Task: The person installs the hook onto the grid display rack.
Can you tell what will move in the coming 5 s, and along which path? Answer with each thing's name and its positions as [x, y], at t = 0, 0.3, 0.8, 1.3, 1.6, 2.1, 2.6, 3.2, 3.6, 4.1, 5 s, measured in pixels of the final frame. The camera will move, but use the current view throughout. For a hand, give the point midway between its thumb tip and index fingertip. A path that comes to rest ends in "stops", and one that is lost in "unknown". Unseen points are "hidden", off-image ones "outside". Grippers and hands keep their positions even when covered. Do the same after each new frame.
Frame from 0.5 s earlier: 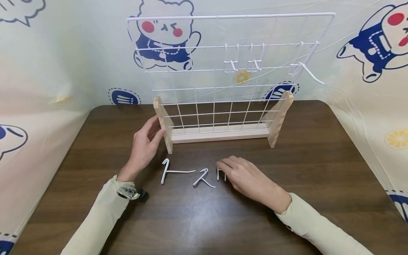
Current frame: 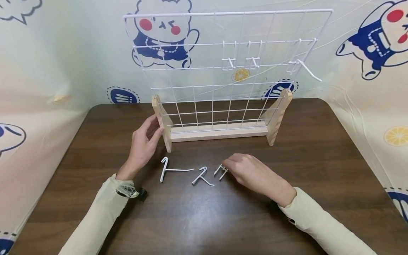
white wire hook: [222, 170] [226, 164] [228, 162] [229, 158] [230, 154] [235, 149] [243, 140] [251, 128] [256, 116] [265, 98] [261, 94]
right hand: [222, 167] [225, 161] [227, 160] [228, 159] [230, 158] [234, 154] [241, 146] [250, 135] [257, 122] [267, 105] [257, 100]

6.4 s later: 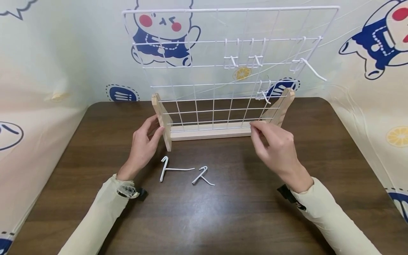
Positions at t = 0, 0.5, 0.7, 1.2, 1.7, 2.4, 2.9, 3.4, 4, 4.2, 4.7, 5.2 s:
white wire hook: [203, 176] [203, 176] [203, 176] [198, 177] [206, 182] [212, 164] [226, 135] [242, 113] [244, 87] [243, 90] [238, 93] [239, 93]
right hand: [247, 126] [211, 149] [203, 159] [194, 174] [200, 178] [207, 162] [224, 140] [237, 119] [241, 89] [238, 93] [228, 105] [223, 121]

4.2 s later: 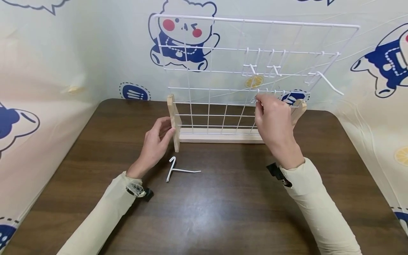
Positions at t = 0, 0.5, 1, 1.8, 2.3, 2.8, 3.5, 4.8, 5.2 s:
long white wire hook: [177, 169] [177, 169] [177, 169] [177, 169] [177, 169] [177, 169] [177, 169] [190, 166] [192, 158]
right hand: [252, 100] [242, 111] [235, 127] [225, 138] [208, 153] [187, 161] [182, 172] [195, 162] [197, 157]

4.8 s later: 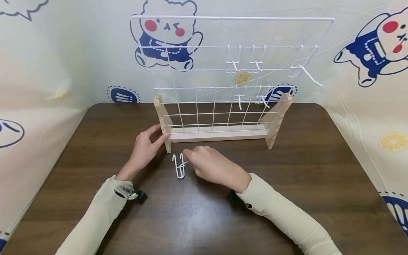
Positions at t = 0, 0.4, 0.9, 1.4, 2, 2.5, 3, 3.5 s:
long white wire hook: [181, 166] [183, 158] [188, 136] [194, 122] [203, 104] stops
right hand: [186, 161] [188, 156] [193, 139] [200, 126] [208, 114] [212, 114] [199, 115] [188, 131]

